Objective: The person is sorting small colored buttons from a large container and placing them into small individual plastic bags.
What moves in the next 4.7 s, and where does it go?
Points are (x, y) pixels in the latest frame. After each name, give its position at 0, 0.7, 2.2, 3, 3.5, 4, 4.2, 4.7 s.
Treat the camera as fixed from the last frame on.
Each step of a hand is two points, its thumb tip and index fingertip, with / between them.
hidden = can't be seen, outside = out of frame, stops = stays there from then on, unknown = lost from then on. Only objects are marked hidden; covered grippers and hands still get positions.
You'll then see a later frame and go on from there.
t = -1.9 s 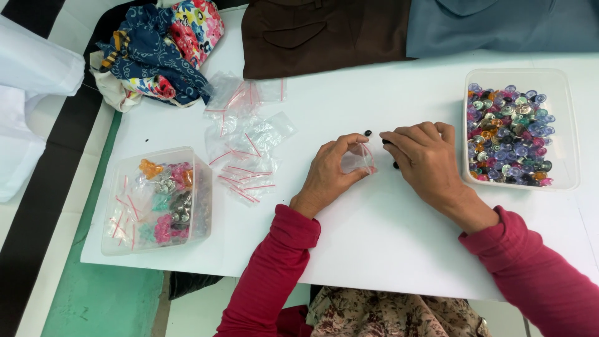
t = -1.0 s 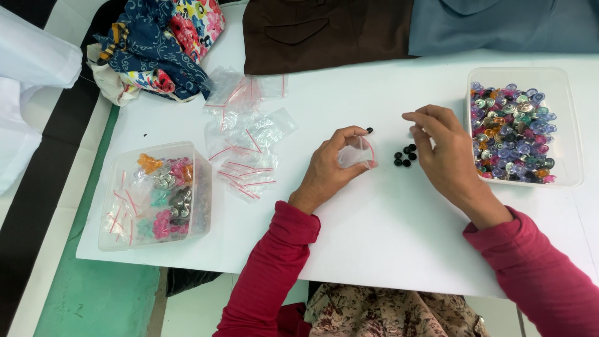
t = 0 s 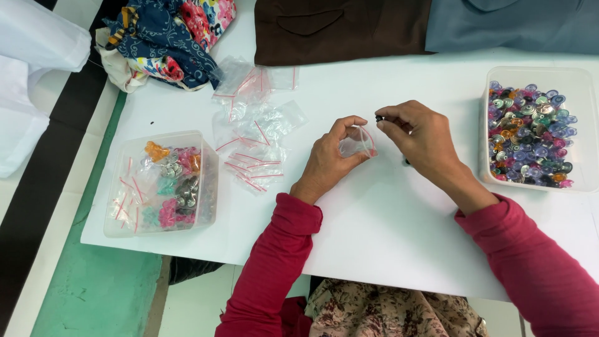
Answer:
small clear zip bag with red stripe: (357, 143) (362, 144) (354, 152) (357, 154) (366, 159) (361, 157) (360, 157) (365, 160)
small black button: hidden hidden hidden (426, 139) (385, 147) hidden hidden hidden
left hand: (373, 155)/(363, 124) (379, 156)/(369, 125) (380, 155)/(366, 135) (381, 156)/(365, 142) (388, 162)/(373, 146) (386, 161)/(369, 145) (385, 160)/(369, 145) (389, 164)/(374, 147)
right hand: (383, 125)/(381, 114) (381, 137)/(370, 125) (367, 146)/(362, 135) (420, 145)/(420, 139) (390, 151)/(384, 145) (399, 145)/(393, 141) (414, 164)/(419, 152) (395, 158)/(396, 150)

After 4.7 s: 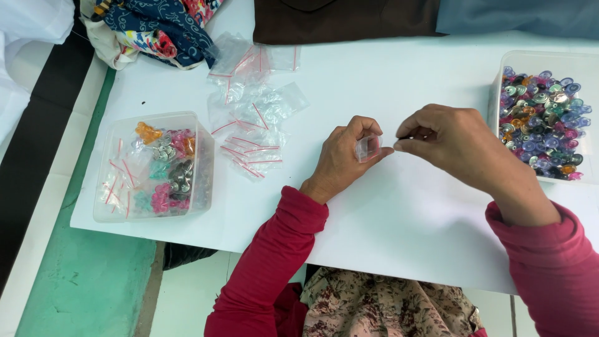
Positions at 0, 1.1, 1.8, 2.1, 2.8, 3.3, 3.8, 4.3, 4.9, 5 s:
small clear zip bag with red stripe: (368, 148) (321, 123) (306, 117) (333, 133) (349, 141) (355, 148) (354, 145) (351, 142) (374, 111) (379, 112)
small black button: hidden (322, 87) (332, 118) hidden hidden hidden hidden hidden hidden hidden
left hand: (393, 153)/(378, 135) (350, 118)/(329, 106) (330, 109)/(311, 101) (354, 129)/(339, 116) (373, 142)/(358, 126) (374, 147)/(363, 132) (379, 148)/(367, 131) (361, 129)/(381, 128) (359, 123)/(362, 121) (362, 124)/(365, 120)
right hand: (399, 146)/(401, 139) (359, 108)/(352, 85) (342, 123)/(336, 126) (358, 125)/(348, 123) (407, 146)/(403, 138) (375, 143)/(365, 131) (373, 131)/(360, 123) (349, 151)/(347, 140) (362, 125)/(365, 125) (366, 125)/(367, 123)

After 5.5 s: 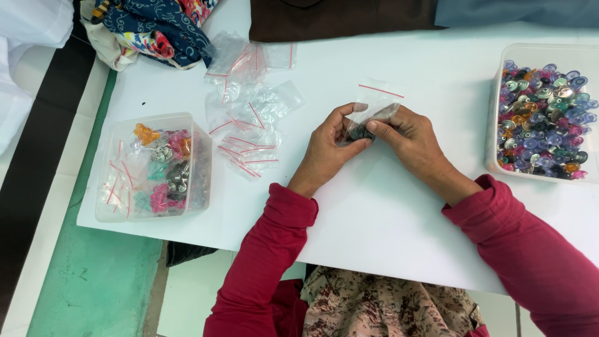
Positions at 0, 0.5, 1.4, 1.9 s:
small clear zip bag with red stripe: (373, 110) (378, 110) (360, 109) (361, 107)
left hand: (369, 144)/(360, 107) (370, 134)/(365, 113) (361, 123)/(356, 133) (352, 121)/(354, 117)

